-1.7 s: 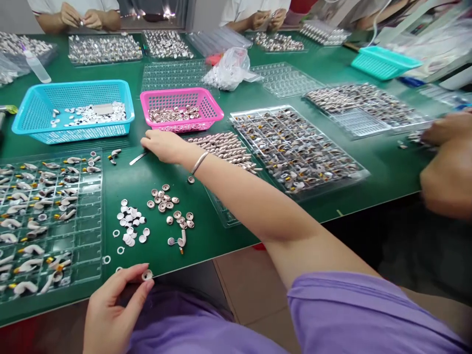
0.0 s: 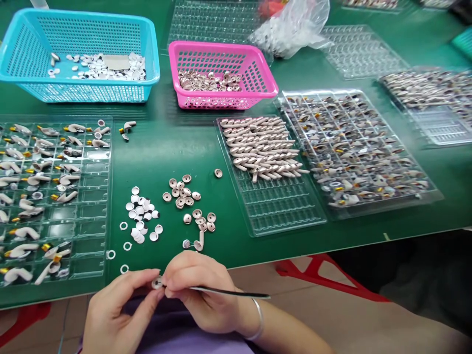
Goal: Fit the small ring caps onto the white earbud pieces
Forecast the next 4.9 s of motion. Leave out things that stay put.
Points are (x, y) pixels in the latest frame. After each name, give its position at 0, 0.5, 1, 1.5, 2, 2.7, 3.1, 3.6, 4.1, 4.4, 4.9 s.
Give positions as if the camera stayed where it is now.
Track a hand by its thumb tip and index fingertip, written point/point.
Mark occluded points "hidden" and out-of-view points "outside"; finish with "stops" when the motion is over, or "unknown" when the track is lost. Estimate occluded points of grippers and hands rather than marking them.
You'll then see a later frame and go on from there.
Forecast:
thin metal pry tool: (215, 290) (218, 298) (221, 304) (221, 301) (219, 300) (221, 298) (219, 301) (219, 304) (221, 302) (221, 303) (220, 299)

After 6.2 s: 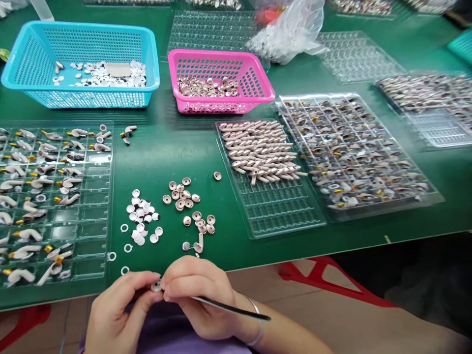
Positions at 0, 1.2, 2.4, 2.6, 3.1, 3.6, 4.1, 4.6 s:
small round metallic earbud cap: (156, 287) (154, 283) (152, 311) (155, 315) (159, 317) (161, 320) (161, 322) (158, 318)
thin metal pry tool: (216, 304) (244, 254) (182, 142) stops
white earbud piece with speaker and yellow tab: (200, 243) hidden (196, 313) outside (185, 341) (187, 349) (190, 344) (192, 342)
left hand: (154, 287)/(162, 283) (152, 286)/(154, 277) (161, 325)/(151, 300) (162, 327)/(155, 305) (164, 325)/(162, 311) (161, 325)/(165, 321) (161, 324)/(162, 319) (158, 321)/(157, 312)
right hand: (175, 295)/(164, 302) (189, 257)/(182, 255) (196, 286)/(189, 293) (173, 325)/(176, 316) (166, 322)/(175, 320) (172, 326)/(176, 332) (172, 325)/(176, 323) (170, 325)/(174, 326)

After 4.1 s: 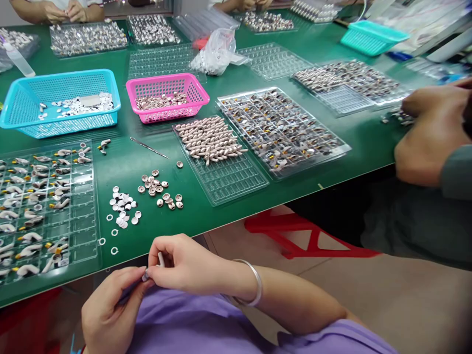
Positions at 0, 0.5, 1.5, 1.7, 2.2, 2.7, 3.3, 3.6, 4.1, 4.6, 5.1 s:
small round metallic earbud cap: (145, 277) (143, 278) (141, 277) (141, 278) (141, 284) (145, 293) (159, 290) (164, 291) (150, 286) (145, 287) (135, 278)
white earbud piece with speaker and yellow tab: (154, 268) (154, 267) (153, 266) (152, 266) (153, 269) (157, 279) (159, 279) (165, 287) (158, 275) (156, 275) (147, 283)
left hand: (144, 280)/(144, 275) (144, 280)/(141, 273) (142, 283)/(139, 274) (140, 281)/(139, 274) (142, 288)/(139, 280) (145, 290)/(149, 286) (167, 292)/(161, 285) (168, 291)/(165, 287) (151, 283)/(152, 278) (145, 286)/(148, 280) (136, 278)/(142, 272)
right hand: (152, 275)/(154, 274) (150, 275)/(152, 275) (148, 276)/(153, 274) (147, 277)/(153, 275) (144, 286)/(147, 277) (144, 296)/(149, 292) (159, 294)/(156, 286) (162, 302)/(158, 288) (147, 287)/(153, 281) (141, 291)/(149, 284) (152, 264)/(139, 283)

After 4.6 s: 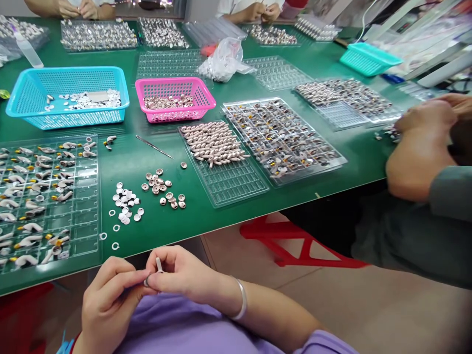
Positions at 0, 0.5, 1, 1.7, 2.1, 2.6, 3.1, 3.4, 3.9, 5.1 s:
small round metallic earbud cap: (146, 282) (137, 272) hidden hidden hidden hidden hidden (139, 274) (141, 275) (145, 273)
white earbud piece with speaker and yellow tab: (157, 270) (149, 277) (147, 277) (152, 280) (153, 283) (152, 283) (150, 284) (150, 285) (152, 284) (151, 272)
left hand: (146, 281)/(150, 275) (137, 272)/(144, 266) (135, 269)/(134, 259) (146, 280)/(142, 284) (152, 274)/(142, 280) (150, 280)/(147, 280) (149, 278)/(142, 280) (150, 279)/(144, 260) (153, 279)/(145, 278) (146, 281)/(146, 269)
right hand: (143, 285)/(150, 279) (156, 258)/(141, 277) (152, 284)/(143, 270) (153, 291)/(151, 272) (151, 295)/(151, 276) (156, 290)/(159, 279) (154, 292)/(146, 274) (153, 293)/(145, 274) (152, 293)/(151, 275) (150, 282)/(152, 272)

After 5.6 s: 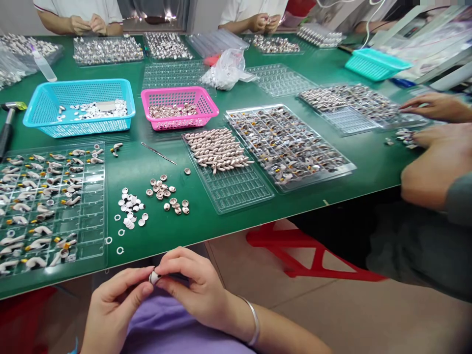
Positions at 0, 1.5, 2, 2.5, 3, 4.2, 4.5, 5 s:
left hand: (154, 286)/(153, 274) (156, 284)/(161, 283) (154, 279)/(158, 303) (154, 282)/(157, 312) (160, 279)/(159, 313) stops
right hand: (158, 282)/(153, 278) (158, 284)/(151, 274) (158, 284)/(152, 272) (160, 285)/(157, 275) (158, 290)/(163, 275) (158, 288)/(157, 280) (162, 288)/(156, 283) (162, 289)/(156, 284)

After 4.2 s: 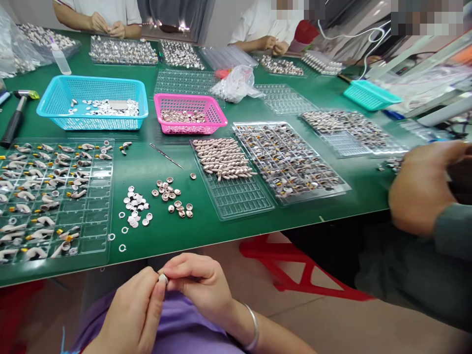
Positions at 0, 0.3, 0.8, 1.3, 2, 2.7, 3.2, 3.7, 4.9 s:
small round metallic earbud cap: (162, 279) (162, 279) (162, 281) (163, 283) (164, 285) (166, 285) (166, 288) (164, 286) (173, 306)
white earbud piece with speaker and yellow tab: (164, 279) (164, 280) (165, 282) (166, 284) (167, 286) (169, 286) (169, 289) (167, 290) (174, 308)
left hand: (163, 284)/(165, 309) (162, 283)/(164, 311) (163, 285)/(165, 312) (164, 287)/(166, 312) (166, 289)/(168, 311) (169, 290)/(170, 311) (167, 292)/(170, 307) (167, 291)/(168, 318) (178, 305)/(173, 343)
right hand: (163, 286)/(163, 277) (167, 286)/(163, 280) (167, 287)/(163, 281) (168, 287)/(162, 284) (171, 289)/(164, 288) (172, 289)/(166, 291) (174, 290)/(167, 298) (172, 290)/(165, 298) (168, 305)/(178, 309)

